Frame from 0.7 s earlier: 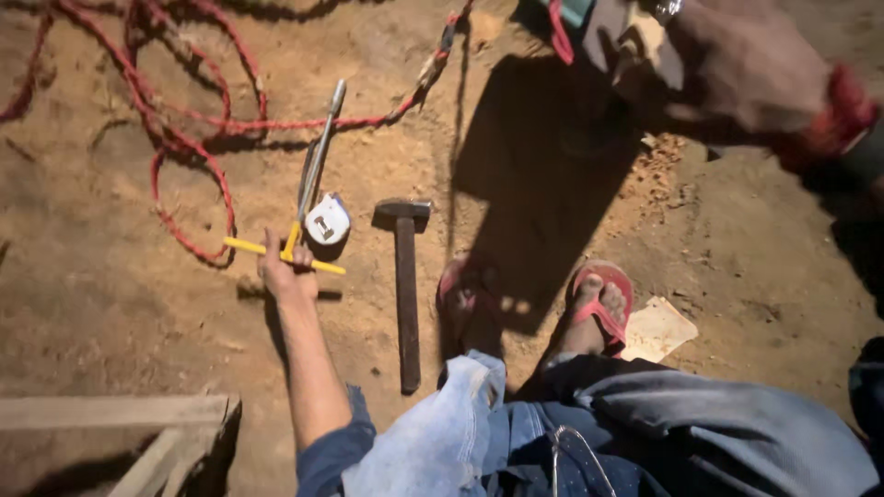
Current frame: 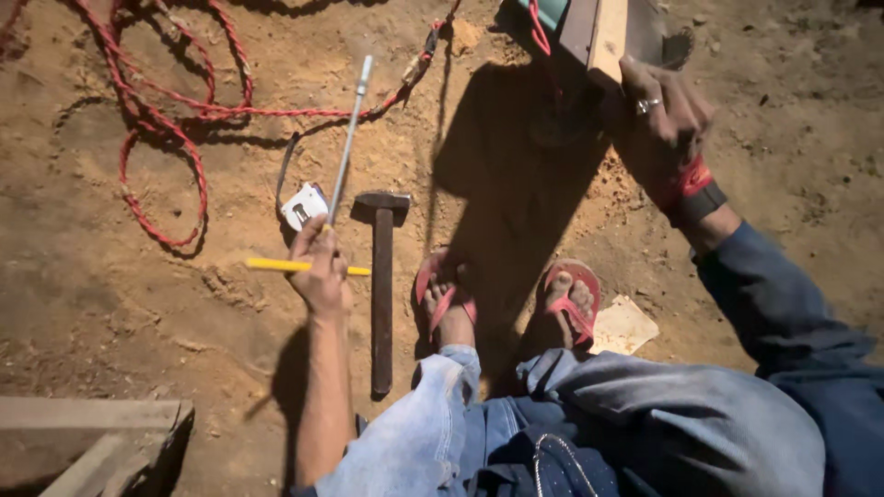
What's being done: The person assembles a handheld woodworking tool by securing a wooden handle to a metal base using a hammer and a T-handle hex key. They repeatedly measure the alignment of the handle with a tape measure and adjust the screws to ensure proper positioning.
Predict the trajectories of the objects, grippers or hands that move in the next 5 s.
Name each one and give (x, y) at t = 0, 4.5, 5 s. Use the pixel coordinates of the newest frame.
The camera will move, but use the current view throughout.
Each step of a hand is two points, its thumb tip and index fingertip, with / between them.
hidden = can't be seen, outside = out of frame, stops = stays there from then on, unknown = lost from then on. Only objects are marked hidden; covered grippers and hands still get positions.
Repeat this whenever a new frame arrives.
yellow T-handle wrench: (333, 207) (553, 110) (556, 127)
left hand: (330, 232)/(323, 214) (524, 120)/(554, 100) (510, 138)/(555, 140)

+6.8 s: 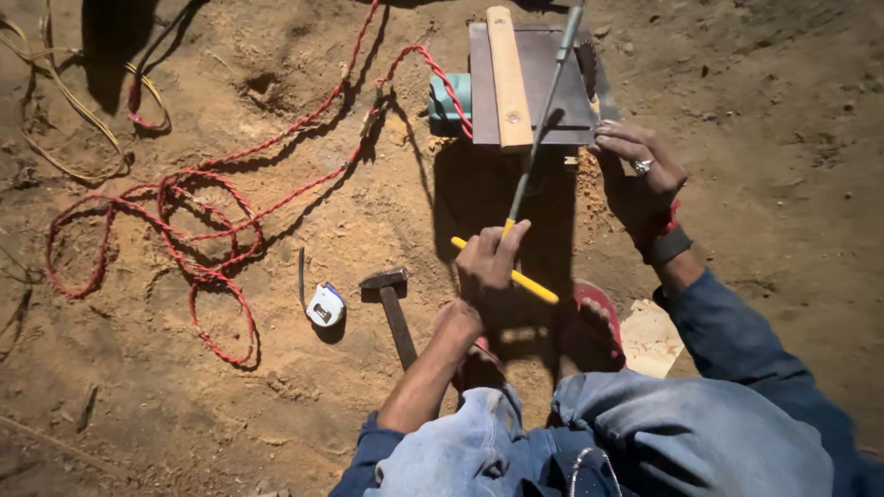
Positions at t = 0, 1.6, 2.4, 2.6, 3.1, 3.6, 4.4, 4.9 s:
yellow T-handle wrench: (521, 193) (487, 297) stops
white tape measure: (325, 305) (321, 304) (501, 164) (521, 132) (436, 26) (423, 41) (427, 53) (430, 52)
small circular saw with metal base plate: (532, 86) (541, 101) stops
left hand: (527, 262)/(530, 220) (353, 307)/(322, 287) (454, 253)/(470, 196) (481, 221)/(499, 155) (426, 88)/(422, 82) (429, 75)/(424, 69) (432, 85)/(424, 76) (431, 85)/(427, 76)

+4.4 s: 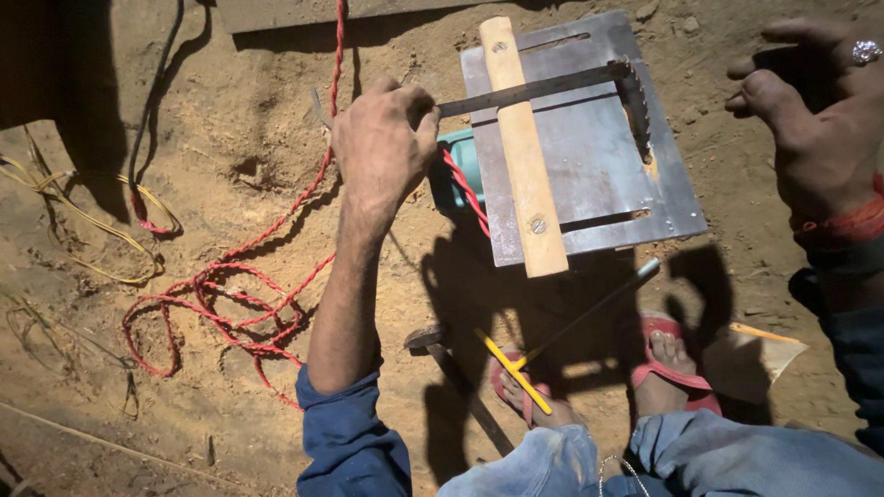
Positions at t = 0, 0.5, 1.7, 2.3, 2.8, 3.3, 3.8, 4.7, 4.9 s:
white tape measure: (416, 117) (418, 115) (419, 115) (399, 135) (427, 172) (429, 180) stops
left hand: (433, 117)/(422, 106) (431, 116)/(425, 105) (432, 117)/(424, 106) (420, 134)/(417, 127) (445, 170)/(434, 163) (448, 180)/(431, 168) stops
right hand: (763, 76)/(776, 43) (612, 269)/(632, 235) (568, 270)/(560, 257) (582, 263)/(560, 252) (577, 252)/(520, 270) (568, 248)/(518, 273) (569, 250)/(522, 267) (573, 239)/(533, 261) (574, 248)/(539, 256)

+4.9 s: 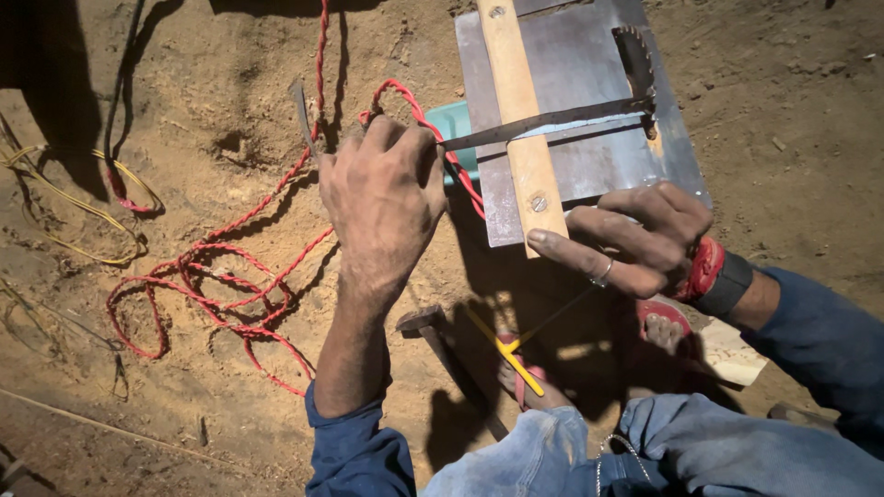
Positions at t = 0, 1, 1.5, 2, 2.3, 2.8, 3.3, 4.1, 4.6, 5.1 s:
white tape measure: (424, 155) (423, 156) (425, 159) (426, 159) (426, 158) (426, 157) (408, 133) (416, 85) stops
left hand: (443, 154)/(425, 143) (442, 157)/(425, 146) (443, 159)/(428, 144) (443, 159)/(428, 145) (443, 158)/(428, 143) (444, 157)/(428, 142) (427, 128)/(415, 124) (433, 84)/(420, 77) stops
right hand: (571, 226)/(535, 234) (571, 225)/(535, 236) (575, 234)/(538, 236) (580, 233)/(543, 237) (576, 233)/(543, 237) (579, 238)/(546, 237) (578, 233)/(544, 236) (581, 242)/(548, 240) stops

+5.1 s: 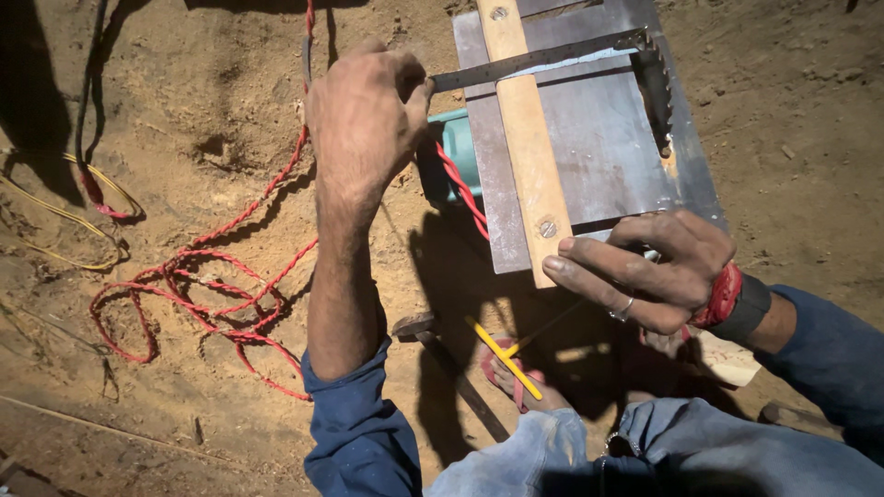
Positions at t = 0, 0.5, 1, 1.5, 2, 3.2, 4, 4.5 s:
white tape measure: (409, 87) (409, 88) (410, 90) (411, 91) (405, 90) (418, 159) stops
left hand: (426, 88)/(412, 79) (428, 91)/(412, 81) (428, 91)/(413, 80) (429, 92)/(414, 78) (422, 93)/(412, 83) (440, 155)/(423, 147) (440, 159)/(425, 153) (440, 159)/(425, 154)
right hand: (587, 262)/(552, 259) (582, 262)/(551, 260) (592, 264)/(557, 258) (602, 261)/(573, 258) (599, 261)/(573, 255) stops

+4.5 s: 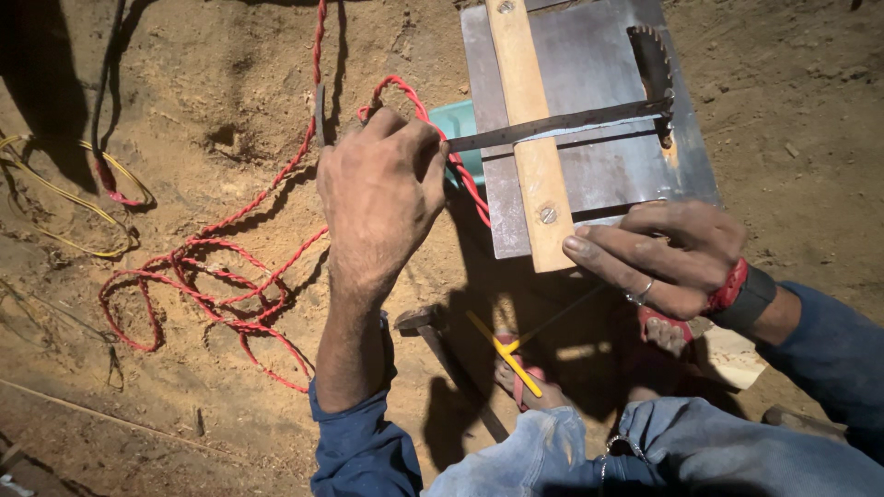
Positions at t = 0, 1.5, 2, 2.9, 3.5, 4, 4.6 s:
white tape measure: (425, 153) (426, 152) (428, 149) (416, 91) (422, 86) stops
left hand: (445, 150)/(431, 145) (447, 146)/(433, 144) (447, 145)/(432, 143) (435, 91)/(420, 85) (440, 85)/(426, 76) stops

